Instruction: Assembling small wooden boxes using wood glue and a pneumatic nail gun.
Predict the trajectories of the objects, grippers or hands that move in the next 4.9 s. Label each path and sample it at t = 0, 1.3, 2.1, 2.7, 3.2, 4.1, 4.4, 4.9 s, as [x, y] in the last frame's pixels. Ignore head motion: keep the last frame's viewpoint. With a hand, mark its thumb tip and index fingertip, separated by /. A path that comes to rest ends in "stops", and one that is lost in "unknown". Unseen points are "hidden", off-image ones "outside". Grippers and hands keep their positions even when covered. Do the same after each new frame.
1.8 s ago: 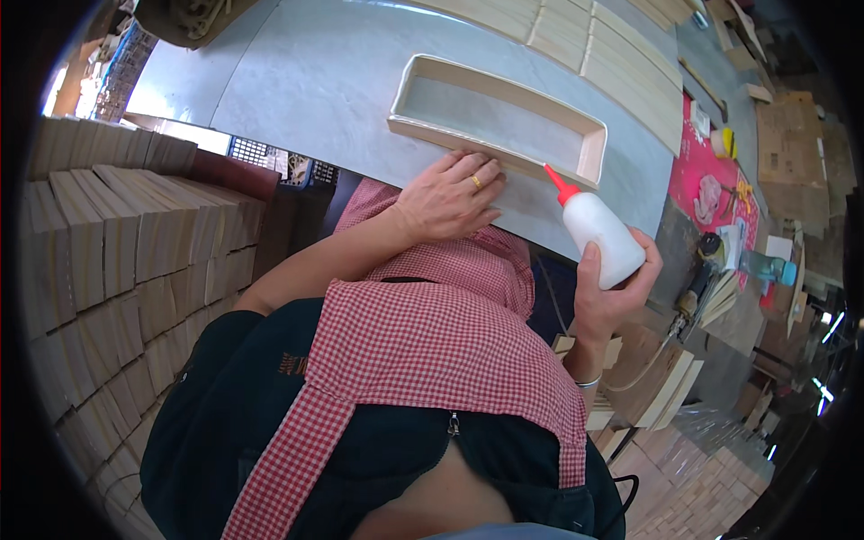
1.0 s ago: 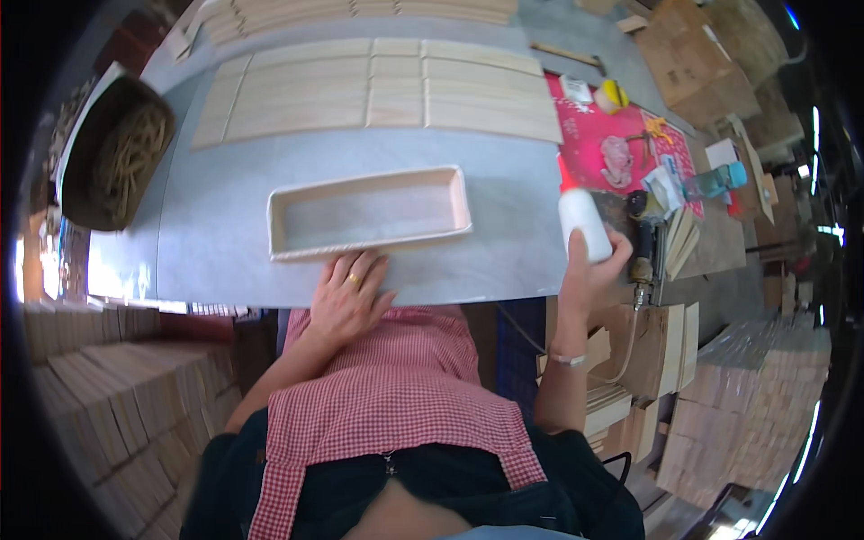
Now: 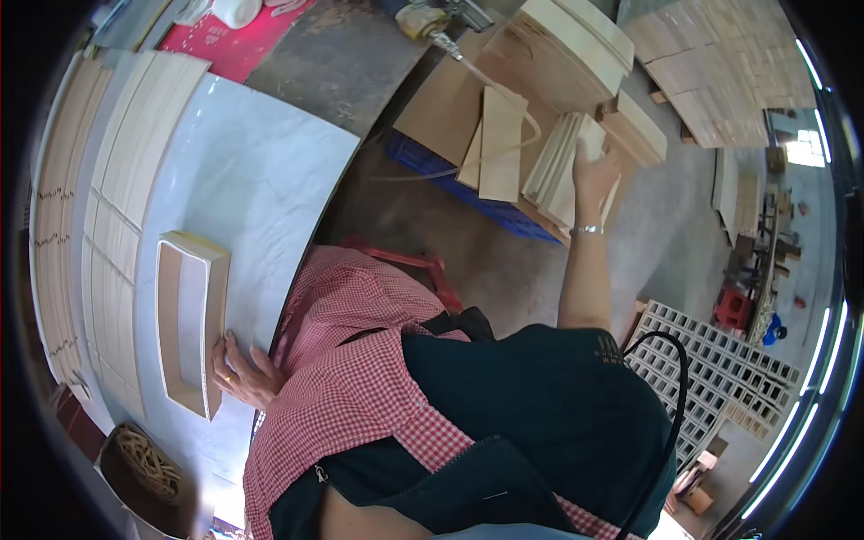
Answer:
wide wooden panel: [590, 148] [189, 344] [192, 333] [196, 327] stops
narrow wooden slat: hidden hidden hidden hidden outside [153, 333] [160, 312] [164, 310]
left hand: [251, 347]/[230, 332] [219, 396]/[209, 397] [222, 404]/[215, 404] [230, 414]/[217, 411] [235, 438]/[222, 439] [167, 396]/[160, 388] [167, 382]/[162, 376] [170, 381]/[164, 374]
right hand: [585, 135]/[606, 138] [205, 278]/[159, 302] [238, 226]/[222, 224] [232, 208]/[227, 205] outside [149, 244]/[140, 247] [165, 211]/[157, 213] [172, 212]/[163, 212]

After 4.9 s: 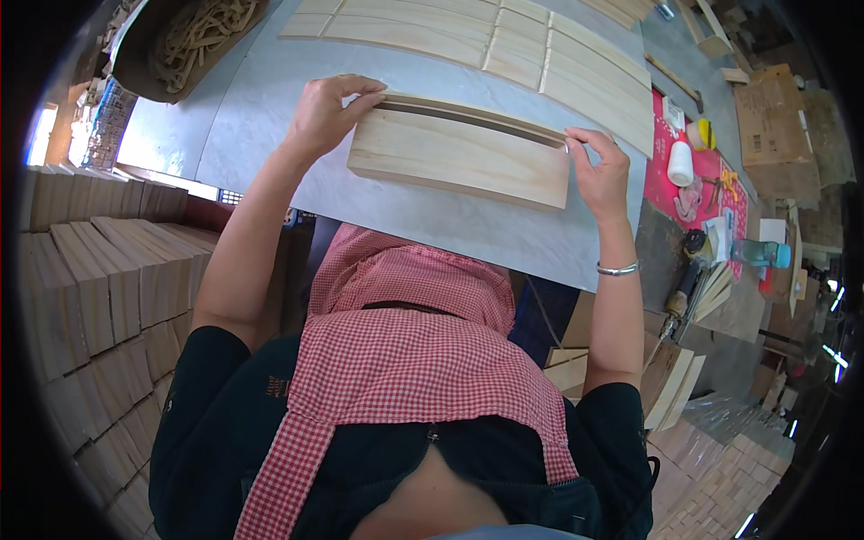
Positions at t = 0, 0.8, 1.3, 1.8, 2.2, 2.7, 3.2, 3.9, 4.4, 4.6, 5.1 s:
rectangular wooden box frame: [459, 165] [459, 165] [459, 165] [459, 165] [459, 165] [449, 148] [452, 144] stops
wide wooden panel: [459, 153] [459, 153] [460, 155] [459, 155] [437, 147] [451, 142] [457, 137] stops
left hand: [374, 97]/[377, 87] [376, 91]/[377, 92] [360, 111]/[361, 106] [355, 125]/[356, 115] [504, 199]/[512, 147] [508, 207]/[512, 166] [503, 204]/[541, 149] [510, 201]/[545, 149] unknown
right hand: [573, 144]/[570, 132] [571, 143]/[569, 140] [572, 165]/[571, 159] [565, 166]/[567, 161] [560, 171]/[568, 161] [547, 172]/[558, 160] [545, 171]/[559, 159] [543, 188]/[559, 177] [545, 219]/[550, 206] [552, 216]/[557, 200] [549, 165]/[557, 154]

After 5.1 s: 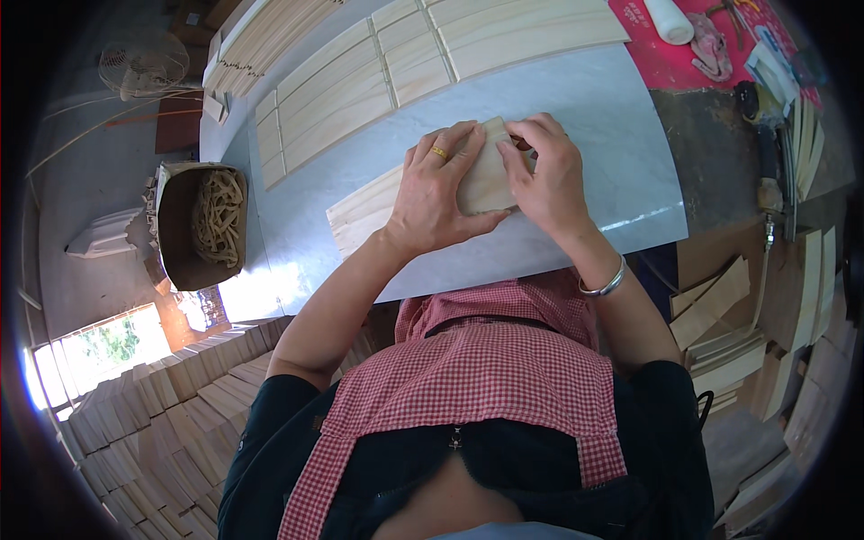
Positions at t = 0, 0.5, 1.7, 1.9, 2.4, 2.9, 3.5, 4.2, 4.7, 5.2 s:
rectangular wooden box frame: [421, 192] [414, 197] [415, 213] [417, 208] [416, 208] [414, 208] [414, 208] [418, 208] [421, 206] [435, 185]
wide wooden panel: [405, 197] [400, 203] [419, 204] [423, 200] [429, 196] [428, 197] [430, 199] [436, 201] [422, 205] [450, 177]
narrow wooden slat: [405, 166] [398, 169] [405, 168] [407, 162] [413, 159] [415, 160] [418, 160] [425, 164] [403, 172] [429, 145]
yellow pneumatic nail gun: [764, 139] [764, 139] [767, 113] [730, 146] [581, 221] [571, 191] [553, 167] [522, 109] [528, 153] [503, 213]
left hand: [497, 211]/[485, 135] [505, 210]/[490, 135] [509, 193]/[484, 137] [513, 187]/[488, 131] [517, 189]/[492, 132] [518, 191]/[493, 134] [523, 184]/[488, 128] [527, 196]/[485, 124] [388, 238]/[355, 187] [429, 219]/[394, 158]
right hand: [510, 147]/[508, 133] [512, 153]/[514, 138] [771, 146]/[777, 149] [732, 195]/[739, 190] [606, 251]/[625, 246] [598, 229]/[614, 220] [590, 204]/[612, 206] [555, 142]/[587, 151] [569, 187]/[595, 184] [545, 244]/[567, 239]

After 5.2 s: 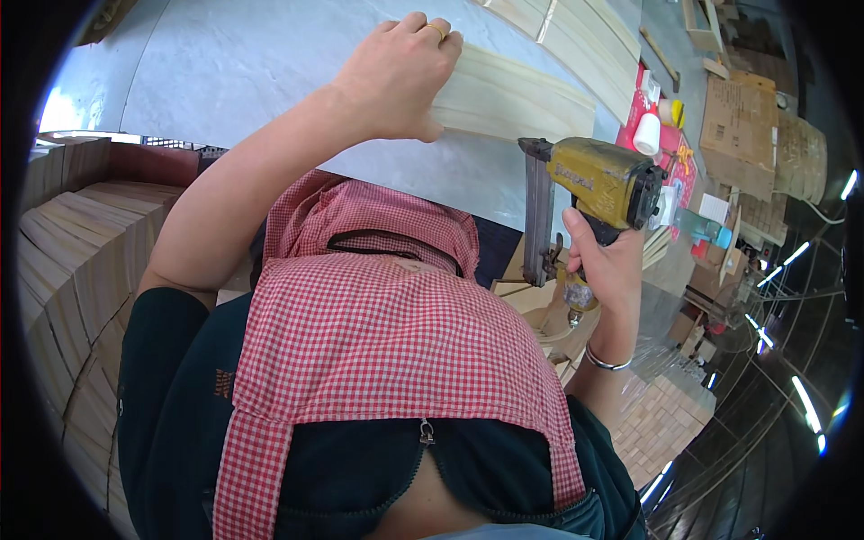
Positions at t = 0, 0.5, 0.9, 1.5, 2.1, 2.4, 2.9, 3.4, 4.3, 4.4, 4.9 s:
rectangular wooden box frame: [489, 97] [493, 99] [498, 90] [497, 87] [472, 71] [469, 67] [458, 101] [456, 99] [504, 107] [506, 106] [510, 111]
wide wooden panel: [489, 99] [493, 101] [499, 92] [497, 88] [472, 71] [469, 67] [463, 102] [462, 100] [518, 115] [519, 115] [527, 121]
narrow wooden slat: [502, 63] [503, 66] [508, 62] [506, 59] [481, 52] [483, 49] hidden hidden [521, 76] [523, 76] [527, 80]
yellow pneumatic nail gun: [594, 186] [601, 191] [548, 171] [540, 166] [535, 122] [542, 118] [563, 77] [558, 62] [620, 112] [617, 110] [624, 106]
left hand: [421, 110]/[450, 36] [406, 114]/[454, 35] [410, 115]/[460, 35] [422, 119]/[469, 28] [414, 123]/[462, 24] [416, 125]/[453, 23] [435, 64]/[421, 57] [432, 64]/[415, 58] [486, 138]/[516, 84] stops
right hand: [570, 214]/[575, 218] [568, 215]/[576, 218] [515, 212]/[530, 199] [500, 206]/[518, 196] [497, 161]/[521, 152] [505, 162]/[528, 152] [532, 117]/[554, 108] [531, 105]/[548, 101] [597, 140]/[603, 153] [598, 134]/[604, 148] [608, 132]/[615, 140]

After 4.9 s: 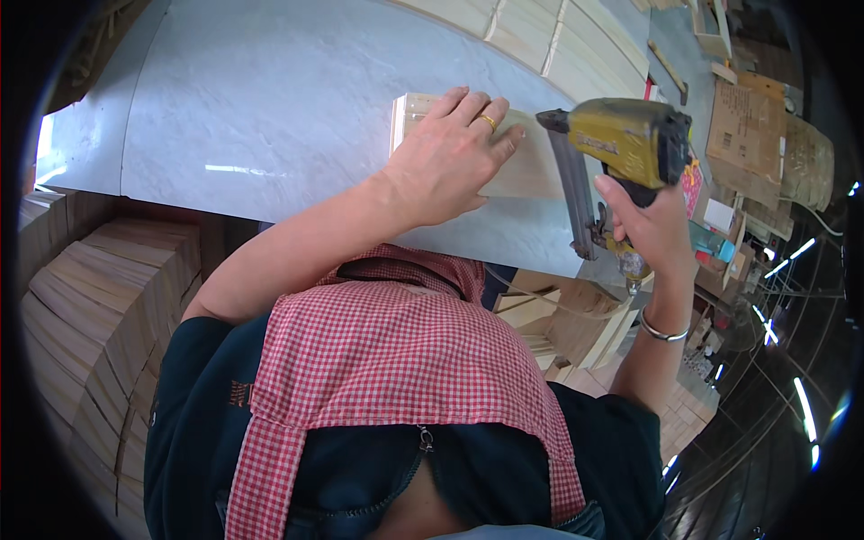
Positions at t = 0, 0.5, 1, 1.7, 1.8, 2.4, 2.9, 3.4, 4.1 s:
rectangular wooden box frame: [502, 151] [353, 56] [201, 93] hidden hidden hidden hidden hidden hidden
wide wooden panel: [520, 162] [360, 111] [201, 93] hidden hidden hidden hidden hidden hidden
yellow pneumatic nail gun: [621, 148] [631, 218] hidden hidden hidden hidden [624, 227] stops
grooved foldable wooden strip: [544, 62] [544, 62] [544, 62] [544, 62] [544, 62] [544, 62] [473, 21] [462, 32] [513, 32]
left hand: [477, 180]/[510, 127] [293, 94]/[324, 78] [231, 196]/[227, 174] unknown
right hand: [601, 180]/[609, 184] [616, 243]/[637, 233] [607, 182]/[626, 172] [471, 125]/[487, 107] [471, 120]/[487, 102] [483, 141]/[496, 118] [577, 124]/[582, 100] [576, 133]/[583, 113] [543, 152]/[542, 122]

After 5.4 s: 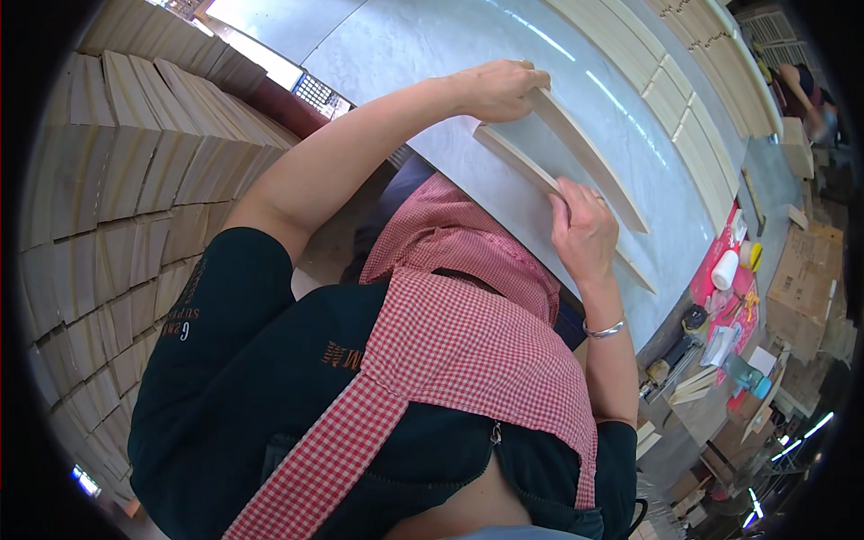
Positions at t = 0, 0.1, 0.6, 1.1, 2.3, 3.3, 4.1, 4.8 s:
grooved foldable wooden strip: [560, 175] [560, 176] [569, 174] [569, 183] [578, 181] [606, 182] [619, 176] [619, 176]
tan rubber band: hidden hidden hidden hidden hidden hidden outside [621, 217]
left hand: [522, 100]/[539, 88] [526, 109]/[541, 86] [463, 144]/[518, 77] [459, 139]/[517, 81] [481, 149]/[516, 86] outside outside [613, 221]/[617, 221]
right hand: [558, 199]/[560, 187] [559, 200]/[561, 188] [637, 254]/[641, 266] [639, 257]/[642, 251] [612, 275]/[653, 220] [635, 278]/[671, 222] [678, 262]/[698, 244] [607, 219]/[654, 185]

